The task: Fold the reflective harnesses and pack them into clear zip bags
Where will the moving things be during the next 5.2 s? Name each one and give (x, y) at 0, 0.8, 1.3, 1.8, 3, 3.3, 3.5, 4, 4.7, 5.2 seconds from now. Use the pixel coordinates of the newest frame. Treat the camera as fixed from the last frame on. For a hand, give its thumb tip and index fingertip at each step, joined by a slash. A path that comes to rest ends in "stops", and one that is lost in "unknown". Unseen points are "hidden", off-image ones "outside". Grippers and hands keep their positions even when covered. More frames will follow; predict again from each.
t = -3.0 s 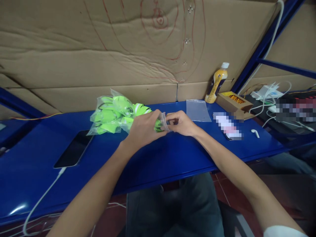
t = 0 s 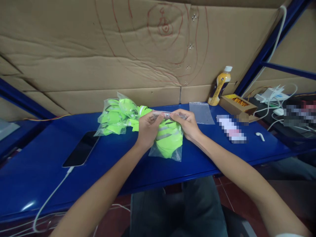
clear zip bag with folded neon harness: (167, 137) (170, 131) (127, 97) (124, 99) (143, 111) stops
neon reflective harness with black buckle: (141, 115) (141, 115) (141, 115) (145, 119) (172, 80) (167, 92) (163, 90) (169, 92) (164, 101) (165, 98)
left hand: (166, 113)/(165, 115) (175, 122)/(170, 119) (133, 96)/(125, 94) (134, 103)/(114, 92) (167, 83)/(161, 67) (163, 85)/(162, 76) (161, 82)/(156, 85) (168, 89)/(168, 70) (160, 77)/(156, 85) (159, 76)/(155, 81)
right hand: (169, 115)/(172, 117) (173, 111)/(176, 112) (170, 116)/(171, 111) (154, 121)/(146, 114) (178, 56)/(180, 66) (172, 59)/(177, 75) (166, 77)/(174, 71) (170, 60)/(174, 70) (174, 67)/(180, 63) (167, 81)/(173, 82)

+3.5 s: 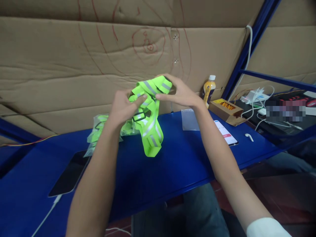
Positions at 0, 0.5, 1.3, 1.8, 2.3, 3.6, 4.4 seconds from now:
neon reflective harness with black buckle: (150, 109) (157, 109) (153, 116) (152, 116) (149, 117) (150, 78) (158, 124)
left hand: (150, 97)/(145, 100) (157, 103)/(155, 86) (148, 93)/(146, 100) (147, 93)/(144, 97) (147, 91)/(142, 88) (140, 92)/(118, 73) (153, 96)/(152, 94)
right hand: (153, 95)/(161, 87) (156, 77)/(162, 84) (161, 82)/(166, 77) (155, 97)/(161, 96) unknown

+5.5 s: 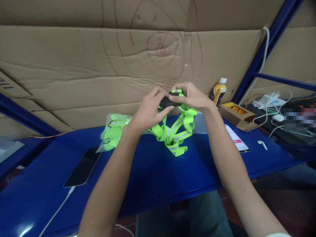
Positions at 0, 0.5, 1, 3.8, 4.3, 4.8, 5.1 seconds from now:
neon reflective harness with black buckle: (174, 122) (180, 122) (180, 122) hidden hidden (154, 119) (157, 124)
left hand: (172, 108)/(171, 101) (177, 109)/(177, 101) (179, 110)/(180, 100) unknown
right hand: (166, 100)/(171, 99) (173, 98)/(176, 99) (175, 97)/(179, 98) unknown

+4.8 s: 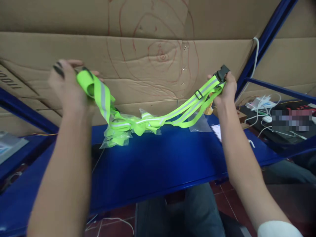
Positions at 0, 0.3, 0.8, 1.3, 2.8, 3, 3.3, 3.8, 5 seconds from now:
neon reflective harness with black buckle: (153, 120) (157, 125) (159, 122) (159, 121) (157, 120) (156, 117) (159, 115) stops
left hand: (61, 53)/(80, 63) (156, 90)/(147, 89) (161, 98)/(161, 93) (163, 100)/(165, 94) unknown

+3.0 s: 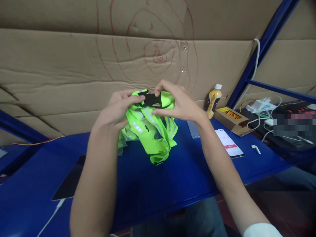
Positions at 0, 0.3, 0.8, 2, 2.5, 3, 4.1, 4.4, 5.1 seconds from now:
neon reflective harness with black buckle: (153, 124) (157, 122) (157, 122) (156, 120) (157, 123) (155, 119) (154, 123) (152, 114) (153, 115)
left hand: (150, 95)/(149, 99) (159, 103)/(154, 93) (155, 96)/(152, 105) (154, 98)/(151, 112) (162, 105)/(155, 110) (158, 97)/(142, 112) (153, 97)/(146, 105) (154, 107)/(148, 108) (152, 100)/(152, 104)
right hand: (150, 111)/(157, 100) (164, 110)/(173, 105) (165, 102)/(160, 99) (159, 111)/(164, 105) (165, 110)/(168, 110) (157, 88)/(164, 108) (161, 104)/(148, 94) (156, 115)/(150, 98) (161, 105)/(153, 101)

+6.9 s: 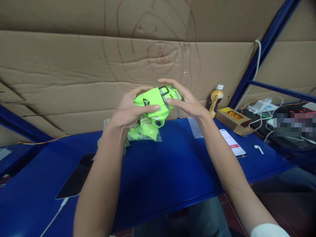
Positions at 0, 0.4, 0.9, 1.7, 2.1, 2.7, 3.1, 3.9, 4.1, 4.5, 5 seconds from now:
neon reflective harness with black buckle: (157, 103) (159, 103) (162, 103) (160, 105) (158, 97) (171, 140) (172, 144) (175, 147) (175, 146) (175, 140) (209, 109)
left hand: (162, 108)/(156, 93) (167, 111)/(161, 90) (171, 115)/(167, 94) (159, 87)/(163, 99) (165, 99)/(156, 91) (178, 139)/(175, 132) (172, 143)/(176, 136) (177, 149)/(182, 134) (177, 147)/(180, 132) (178, 145)/(175, 127) (197, 141)/(199, 133)
right hand: (164, 104)/(156, 87) (165, 94)/(161, 90) (165, 112)/(165, 100) (160, 111)/(157, 97) (164, 85)/(157, 86) (172, 132)/(170, 131) (172, 136)/(166, 132) (171, 147)/(169, 137) (169, 145)/(169, 137) (172, 138)/(172, 129) (214, 104)/(209, 101)

